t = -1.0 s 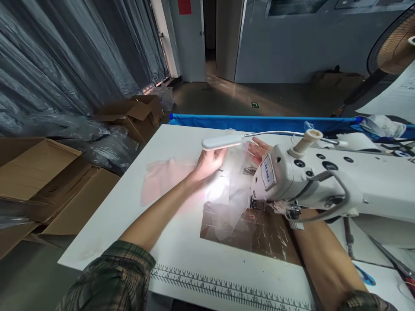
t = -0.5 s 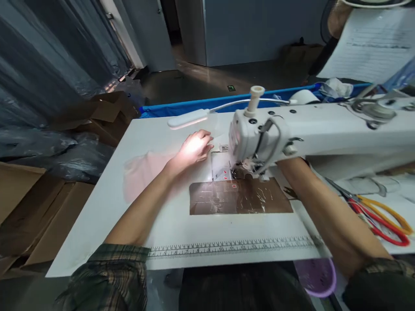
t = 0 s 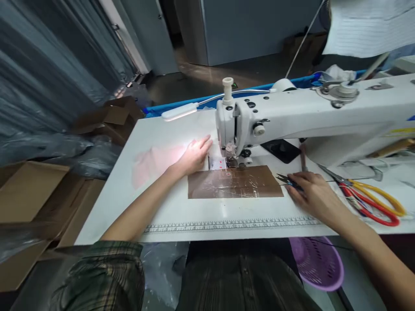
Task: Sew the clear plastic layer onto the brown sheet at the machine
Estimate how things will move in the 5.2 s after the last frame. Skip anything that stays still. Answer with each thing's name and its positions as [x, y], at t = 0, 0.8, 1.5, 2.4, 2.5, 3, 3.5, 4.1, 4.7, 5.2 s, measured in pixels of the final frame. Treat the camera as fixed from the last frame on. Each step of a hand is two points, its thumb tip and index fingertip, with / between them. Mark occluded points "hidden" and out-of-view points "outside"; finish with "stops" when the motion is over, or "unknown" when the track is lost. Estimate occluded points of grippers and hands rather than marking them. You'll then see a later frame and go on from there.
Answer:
clear plastic layer: [207, 141] [207, 147] [202, 163] [205, 179] [207, 183] [206, 180] [197, 182] [198, 180] [198, 179] [197, 153]
blue thread snips: [290, 182] [251, 178] [222, 173] [237, 228] hidden hidden hidden [207, 179] [215, 178] [280, 171]
left hand: [205, 157]/[212, 152] [215, 162]/[216, 159] [208, 174]/[208, 178] [201, 179]/[199, 181] [206, 198]/[194, 198] [206, 177]/[210, 170] [191, 180]/[184, 190] [208, 190]/[205, 195] [205, 191]/[206, 193] [198, 153]/[196, 156]
right hand: [288, 185]/[285, 177] [255, 182]/[253, 183] [230, 176]/[225, 169] [237, 231]/[235, 235] [241, 240]/[239, 243] [230, 194]/[213, 187] [231, 191]/[219, 185] [209, 175]/[222, 187] [212, 178]/[225, 189] [253, 184]/[254, 178]

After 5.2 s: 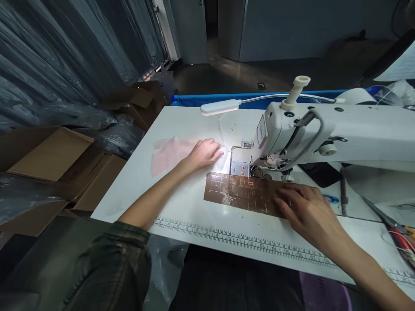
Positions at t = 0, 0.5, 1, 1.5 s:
clear plastic layer: [220, 151] [226, 151] [230, 182] [230, 185]
left hand: [222, 152]/[218, 154] [236, 165]/[231, 168] [245, 170]/[248, 168] [243, 174]/[251, 164]
right hand: [280, 201]/[280, 193] [266, 194]/[259, 189] [250, 205]/[237, 193] [252, 205]/[241, 196]

